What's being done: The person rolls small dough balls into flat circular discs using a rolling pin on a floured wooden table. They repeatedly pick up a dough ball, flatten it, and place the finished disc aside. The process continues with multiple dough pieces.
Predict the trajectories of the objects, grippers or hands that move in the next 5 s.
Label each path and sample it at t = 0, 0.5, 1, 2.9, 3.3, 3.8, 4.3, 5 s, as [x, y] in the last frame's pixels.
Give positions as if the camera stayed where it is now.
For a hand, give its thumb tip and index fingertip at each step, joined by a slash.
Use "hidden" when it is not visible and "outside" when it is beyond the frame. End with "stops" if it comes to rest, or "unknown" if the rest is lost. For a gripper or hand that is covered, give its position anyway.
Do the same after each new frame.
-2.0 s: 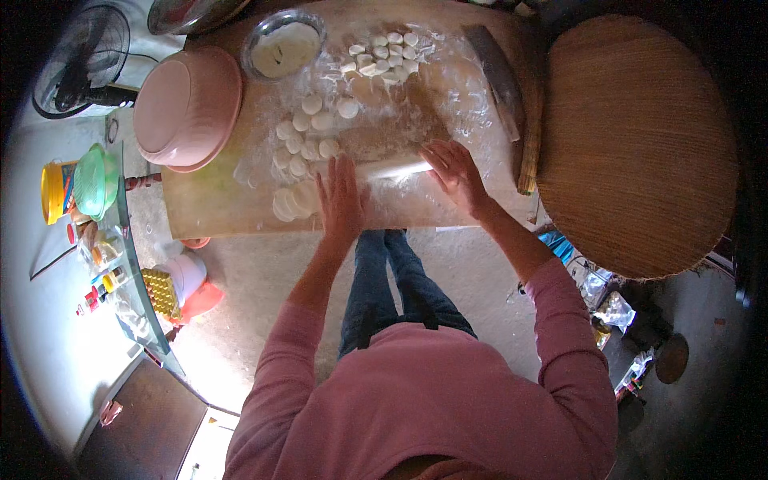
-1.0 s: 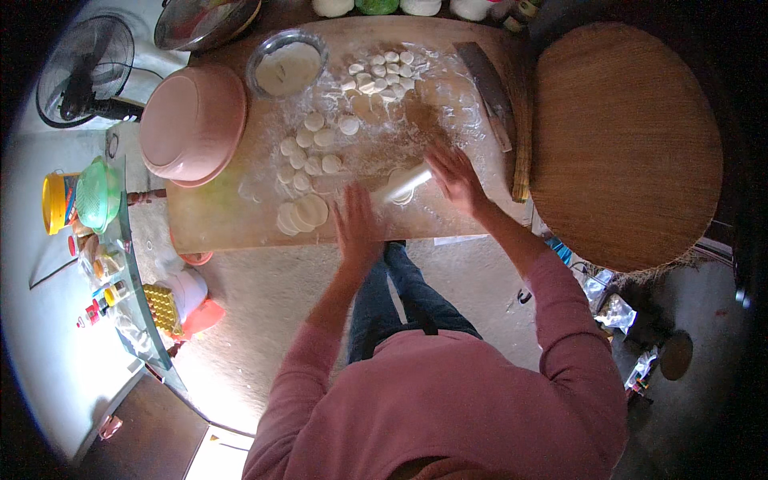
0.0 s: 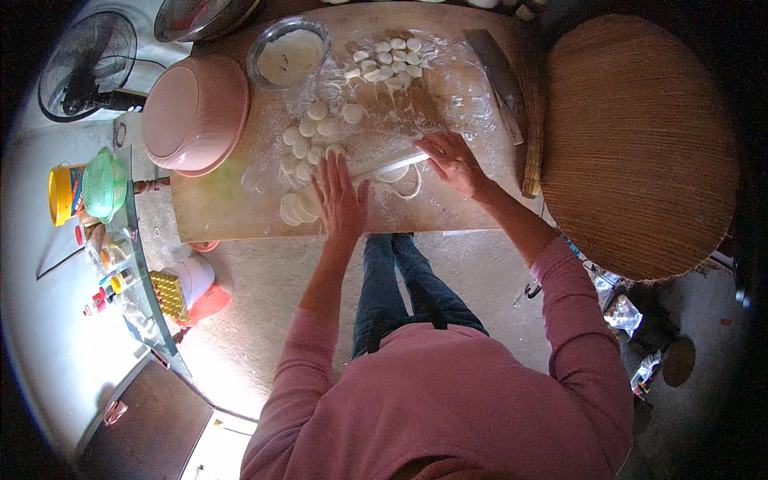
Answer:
white rolling pin: [386, 163] [401, 180] [387, 171] [449, 139] stops
round white dough piece: [392, 172] [392, 172] [392, 172] [392, 172] [392, 172] [392, 172] [405, 176] [349, 191]
left hand: [366, 184]/[340, 156] [386, 223]/[360, 190] [373, 187]/[350, 154] [312, 199]/[298, 195] [311, 197]/[299, 197] [321, 198]/[317, 195] [395, 171]/[387, 160] [341, 200]/[335, 193]
right hand: [432, 161]/[420, 143] [441, 188]/[430, 163] [433, 164]/[425, 137] [465, 178]/[477, 166] stops

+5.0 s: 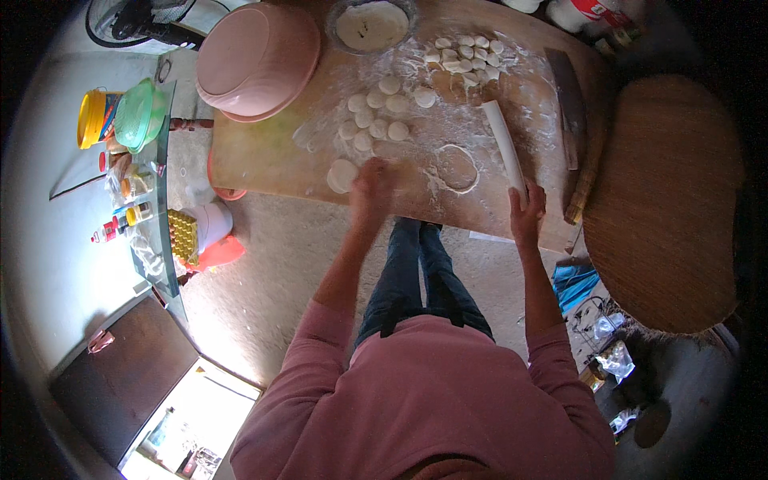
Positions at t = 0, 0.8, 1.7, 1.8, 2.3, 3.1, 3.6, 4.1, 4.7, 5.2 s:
white rolling pin: [506, 148] [503, 146] [479, 156] [470, 161] [470, 157] [444, 159] [460, 180] [442, 161] [440, 164] [436, 148]
round white dough piece: [404, 172] [345, 175] stops
round white dough piece: [398, 131] [396, 132] [461, 167] [461, 167] [453, 168] stops
left hand: [391, 179]/[386, 170] [403, 146]/[391, 121] [450, 207]/[460, 186] [443, 193]/[448, 171] [440, 177]/[442, 153] [427, 175]/[408, 136] [426, 202]/[414, 170] [432, 189]/[405, 156] [422, 188]/[393, 157] [413, 166]/[391, 134]
right hand: [511, 190]/[525, 180] [508, 188]/[522, 175] [502, 195]/[512, 180] [499, 194]/[507, 176] [502, 187]/[507, 169] [479, 174]/[482, 147] [484, 180]/[484, 159] [477, 155]/[472, 130] [474, 151]/[466, 129] [478, 156]/[473, 136]

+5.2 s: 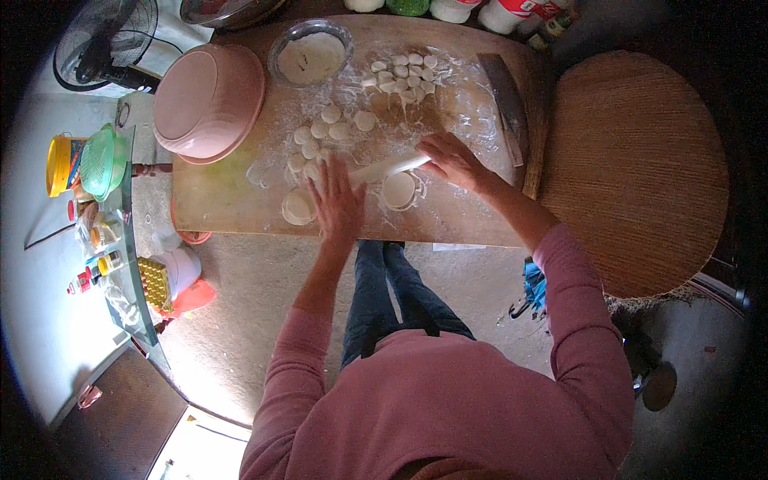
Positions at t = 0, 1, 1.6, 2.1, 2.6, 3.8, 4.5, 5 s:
white rolling pin: [384, 168] [458, 152] [461, 164] [436, 167] [408, 171] [427, 193] [419, 190] [401, 170]
round white dough piece: [398, 190] [404, 189] [355, 197] [314, 204] stops
left hand: [364, 188]/[339, 159] [394, 180]/[385, 171] [325, 191]/[303, 173] [411, 195]/[407, 167] [392, 180]/[379, 144] [405, 223]/[390, 189] [402, 220]/[381, 189] [390, 192]/[366, 160]
right hand: [426, 169]/[418, 151] [471, 195]/[481, 175] [467, 207]/[478, 191] [464, 204]/[470, 185] [442, 174]/[447, 149] [450, 181]/[447, 160] [448, 179]/[442, 159] [441, 172]/[432, 149]

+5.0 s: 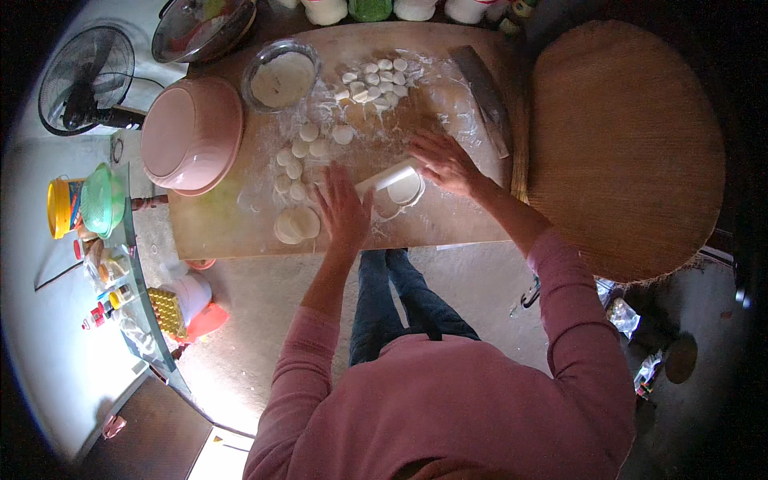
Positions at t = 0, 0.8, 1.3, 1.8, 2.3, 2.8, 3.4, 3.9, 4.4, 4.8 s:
white rolling pin: [384, 179] [433, 125] [439, 138] [445, 147] [441, 154] [428, 162] [401, 180] [416, 196] [407, 189] [406, 182]
round white dough piece: [404, 187] [407, 185] [310, 218] stops
left hand: [376, 202]/[348, 174] [396, 177]/[387, 170] [308, 213]/[284, 201] [413, 181]/[413, 157] [404, 227]/[415, 207] [421, 200]/[412, 168] [387, 203]/[368, 168] [397, 232]/[379, 198] [398, 216]/[370, 185] [391, 212]/[365, 184]
right hand: [425, 175]/[411, 153] [451, 164]/[457, 150] [453, 179]/[460, 162] [455, 187]/[465, 174] [456, 193]/[467, 186] [452, 197]/[459, 183] [437, 182]/[436, 157] [445, 196]/[443, 172] [441, 176]/[435, 155] [439, 175]/[436, 151]

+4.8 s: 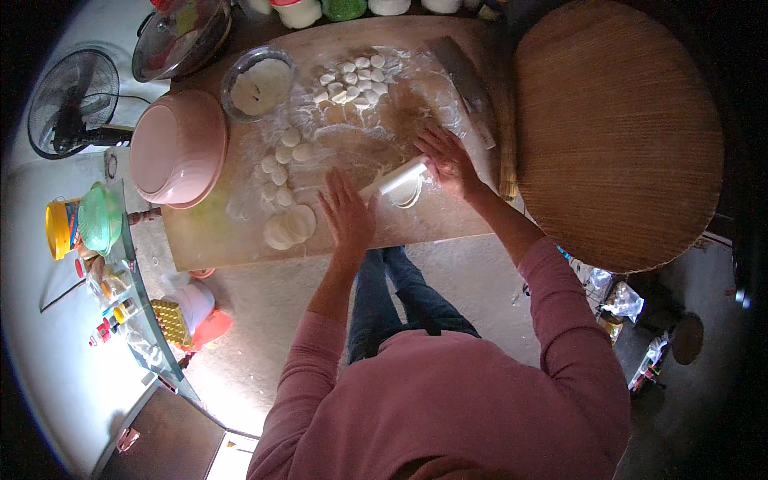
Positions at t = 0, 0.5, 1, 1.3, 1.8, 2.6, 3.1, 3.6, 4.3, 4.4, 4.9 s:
white rolling pin: [390, 180] [406, 201] [380, 173] [384, 177] [441, 133] [431, 148] [464, 155] [390, 179] [374, 198] [371, 191] [384, 195]
round white dough piece: [403, 190] [403, 190] [403, 190] [403, 190] [397, 190] [297, 226] stops
left hand: [378, 212]/[349, 186] [392, 234]/[364, 207] [361, 187]/[333, 163] [357, 187]/[336, 163] [393, 173]/[387, 166] [362, 174]/[332, 149] [409, 212]/[397, 181] [362, 196]/[348, 172] [357, 221]/[342, 187] [357, 213]/[340, 179] [370, 228]/[348, 199]
right hand: [423, 170]/[418, 147] [435, 189]/[425, 172] [413, 159]/[404, 138] [421, 176]/[412, 155] [458, 177]/[463, 164] [445, 193]/[450, 180] [465, 200]/[472, 192] [428, 203]/[431, 185] [415, 204]/[410, 176] [414, 194]/[408, 166] [410, 179]/[403, 159]

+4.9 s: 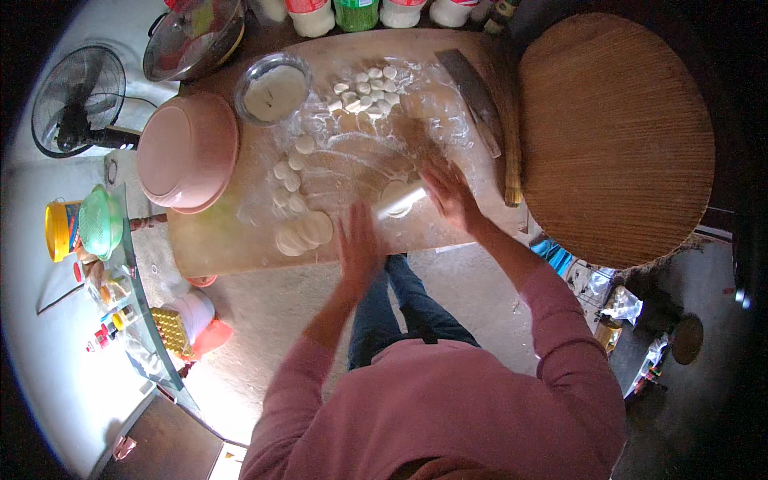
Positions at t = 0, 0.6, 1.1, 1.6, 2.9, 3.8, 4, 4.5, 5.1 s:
white rolling pin: [401, 200] [385, 192] [397, 206] [378, 181] [436, 148] [433, 163] [396, 195] [390, 192] [388, 189]
round white dough piece: [296, 202] [296, 202] [296, 202] [296, 202] hidden [395, 195] stops
left hand: [385, 232]/[366, 203] [376, 219]/[344, 195] [381, 231]/[352, 209] [348, 181]/[328, 162] [401, 197]/[378, 171] [390, 204]/[391, 184] [365, 196]/[355, 173] [377, 212]/[355, 183] [381, 216]/[354, 193]
right hand: [427, 186]/[421, 166] [418, 169]/[406, 152] [423, 181]/[413, 165] [417, 174]/[410, 156] [451, 190]/[459, 176] [455, 202]/[464, 189] [437, 210]/[440, 193] [423, 183]/[419, 160] [414, 168]/[404, 149]

